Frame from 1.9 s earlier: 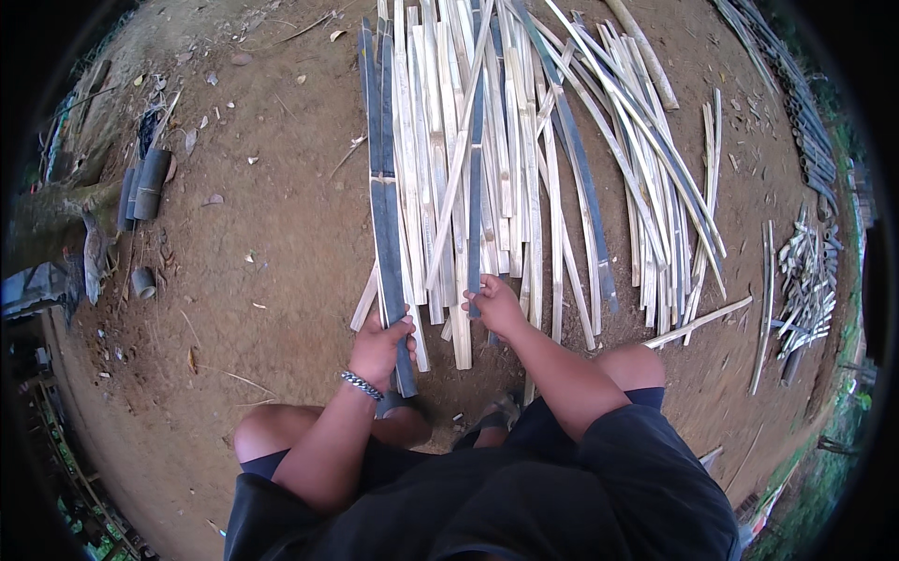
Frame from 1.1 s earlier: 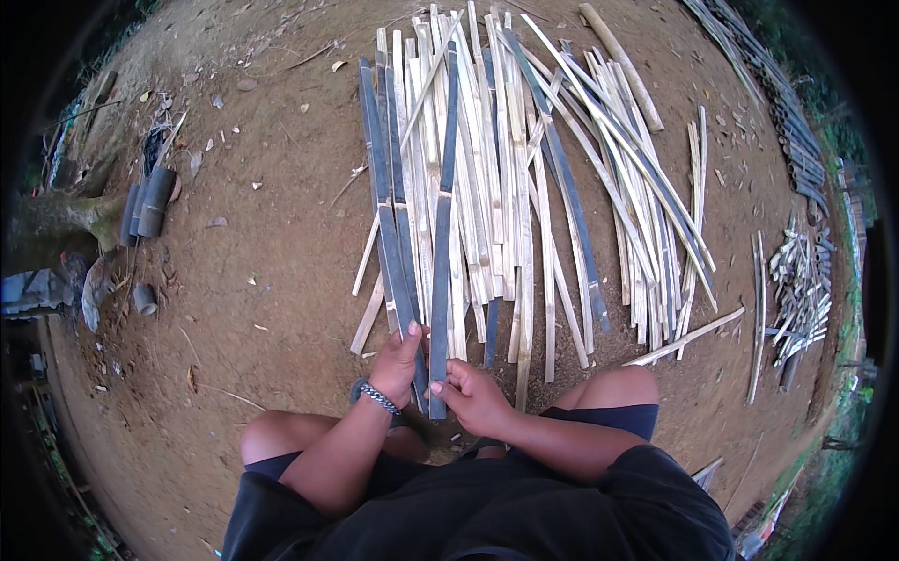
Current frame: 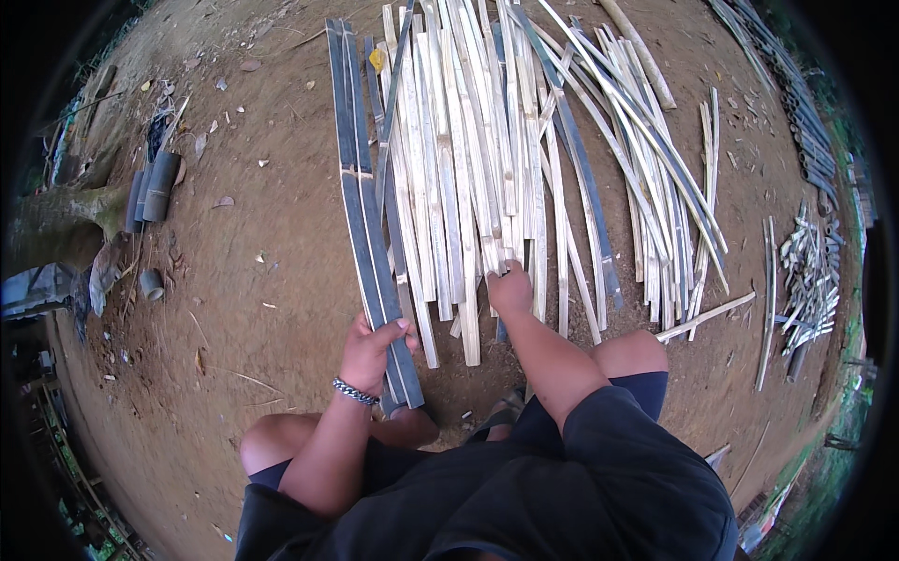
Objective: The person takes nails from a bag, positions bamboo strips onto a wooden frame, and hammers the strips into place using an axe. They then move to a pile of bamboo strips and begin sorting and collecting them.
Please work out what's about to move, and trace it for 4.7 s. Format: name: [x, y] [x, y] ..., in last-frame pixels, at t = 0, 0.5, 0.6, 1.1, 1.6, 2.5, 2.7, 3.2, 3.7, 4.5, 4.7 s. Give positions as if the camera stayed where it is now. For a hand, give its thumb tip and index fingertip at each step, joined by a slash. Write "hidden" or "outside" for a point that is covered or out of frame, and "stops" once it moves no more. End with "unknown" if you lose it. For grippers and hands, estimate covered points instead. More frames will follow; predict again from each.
bundle of dark bamboo strips: [361, 196] [362, 211] [360, 211] [367, 210] [370, 207] [360, 219] [347, 223] [328, 222] [333, 220] [348, 215] [353, 212]
dark-skinned bamboo strip: hidden hidden [508, 126] [495, 116] [445, 142] hidden hidden hidden hidden hidden hidden
dark-skinned bamboo strip: hidden hidden hidden hidden hidden hidden hidden [409, 142] [421, 133] [424, 159] [424, 159]
dark and pale bamboo strip: hidden hidden hidden hidden hidden hidden hidden hidden hidden [485, 100] [471, 117]
left hand: [406, 322]/[399, 314] [402, 329]/[394, 322] [403, 329]/[394, 323] [410, 327]/[402, 321] [416, 313]/[416, 312] [401, 331]/[404, 321] [387, 331]/[391, 314] [360, 339]/[369, 316] [364, 339]/[372, 316] [390, 332]/[393, 312] [397, 328]/[399, 320]
right hand: [493, 275]/[510, 263] [499, 262]/[506, 250] [506, 249]/[515, 241] [499, 245]/[500, 243] [454, 300]/[448, 296] [426, 329]/[420, 320] [417, 285]/[419, 268] [431, 293]/[438, 262] [440, 277]/[434, 249] [480, 249]/[499, 224] [483, 251]/[496, 234]

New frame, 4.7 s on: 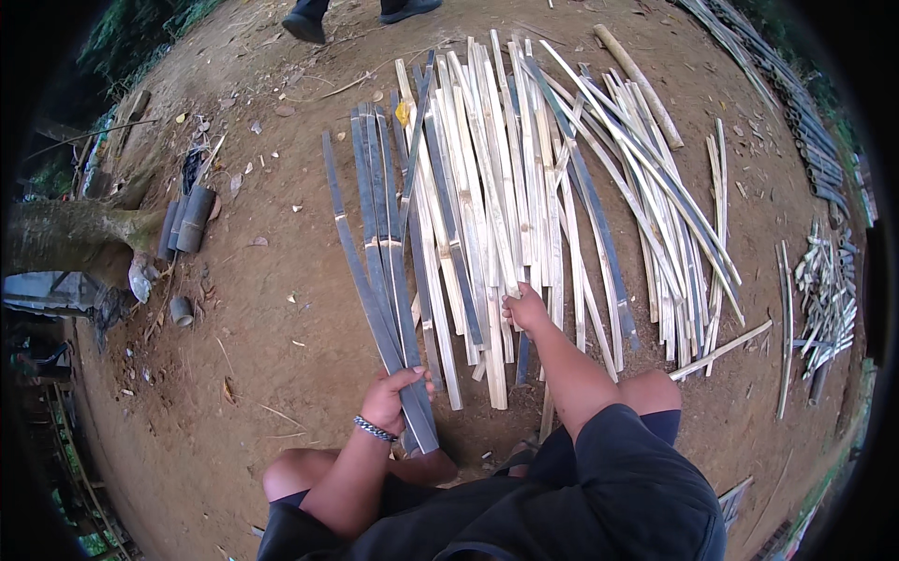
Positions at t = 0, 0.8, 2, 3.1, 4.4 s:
dark and pale bamboo strip: [487, 171] [512, 155] [516, 176] stops
dark and pale bamboo strips: hidden hidden [478, 201] [483, 200] [492, 188]
left hand: [419, 369]/[421, 362] [415, 372]/[417, 355] [427, 371]/[426, 358] [421, 376]/[420, 361] [440, 369]/[436, 357]
right hand: [501, 299]/[513, 283] [532, 273]/[544, 258] [476, 310]/[482, 309] [486, 310]/[496, 291] [491, 292]/[487, 284]

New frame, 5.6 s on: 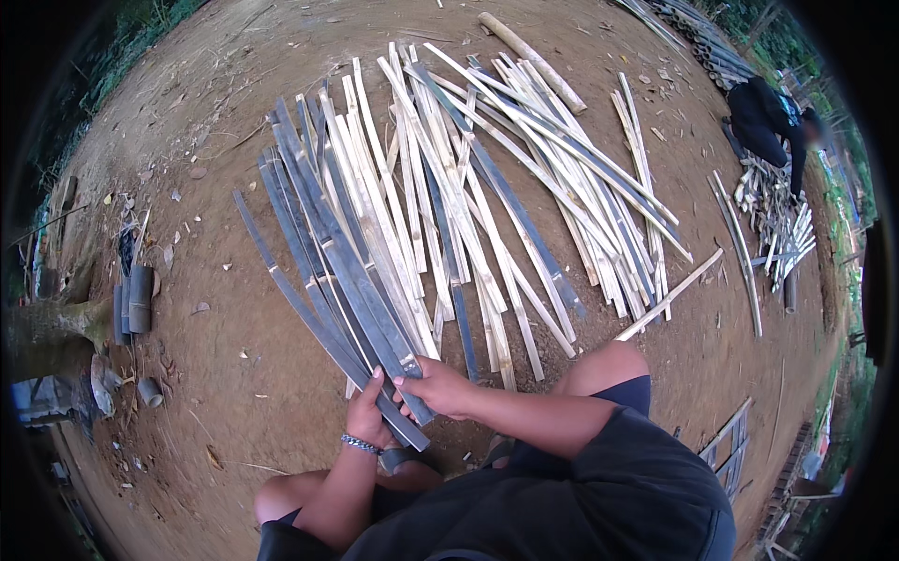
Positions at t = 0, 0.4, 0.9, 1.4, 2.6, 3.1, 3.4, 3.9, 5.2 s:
bundle of dark bamboo strips: [315, 288] [316, 284] [336, 275] [325, 283] [331, 280] [329, 284] [332, 280] stops
dark and pale bamboo strips: [341, 252] [336, 273] hidden hidden hidden hidden hidden hidden hidden
dark and pale bamboo strip: hidden hidden hidden [553, 159] [363, 246] [352, 278] hidden hidden hidden
long blue-green bamboo strip: [501, 182] [501, 182] [501, 182] [501, 182] [501, 182] [501, 182] [501, 182] [504, 216] [489, 233]
left hand: [376, 370]/[395, 374] [383, 378]/[392, 374] [400, 374]/[405, 368] [384, 388]/[383, 381] [404, 383]/[405, 372] [400, 389]/[404, 378] [399, 389]/[402, 381] [400, 390]/[400, 379] [410, 387]/[407, 371]
right hand: [394, 379]/[390, 380] [379, 404]/[403, 388] [391, 399]/[423, 390] [589, 209]/[589, 206] [409, 369]/[414, 376] [405, 368]/[406, 372] [465, 289]/[465, 274] [513, 305]/[522, 291] [582, 294]/[573, 301]

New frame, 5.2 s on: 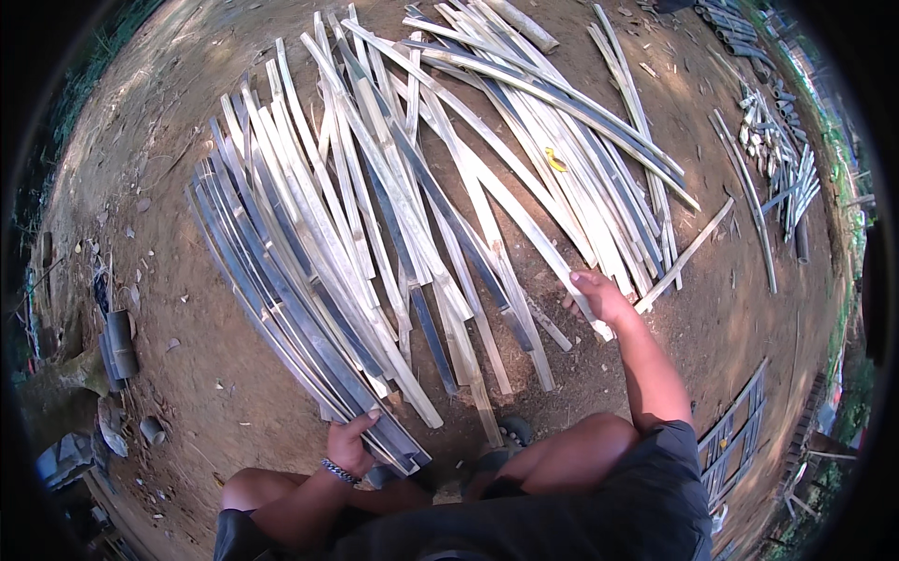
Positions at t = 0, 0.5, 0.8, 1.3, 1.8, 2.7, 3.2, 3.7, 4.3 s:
long blue-green bamboo strip: [449, 213] [432, 192] [433, 177] hidden hidden hidden hidden hidden hidden
bunch of pale bamboo strips: [395, 174] [395, 174] [394, 165] [455, 154] [412, 150] stops
grey-green bamboo strip: hidden hidden hidden [386, 155] [386, 155] [379, 141] [310, 215] [254, 322] [258, 327]
right hand: [573, 276]/[563, 285] [449, 283]/[458, 247] [452, 282]/[460, 236] [530, 233]/[542, 210] [437, 239]/[443, 231] [424, 258]/[440, 246] [403, 346]/[401, 344] [387, 430]/[386, 393] [370, 449]/[374, 398]

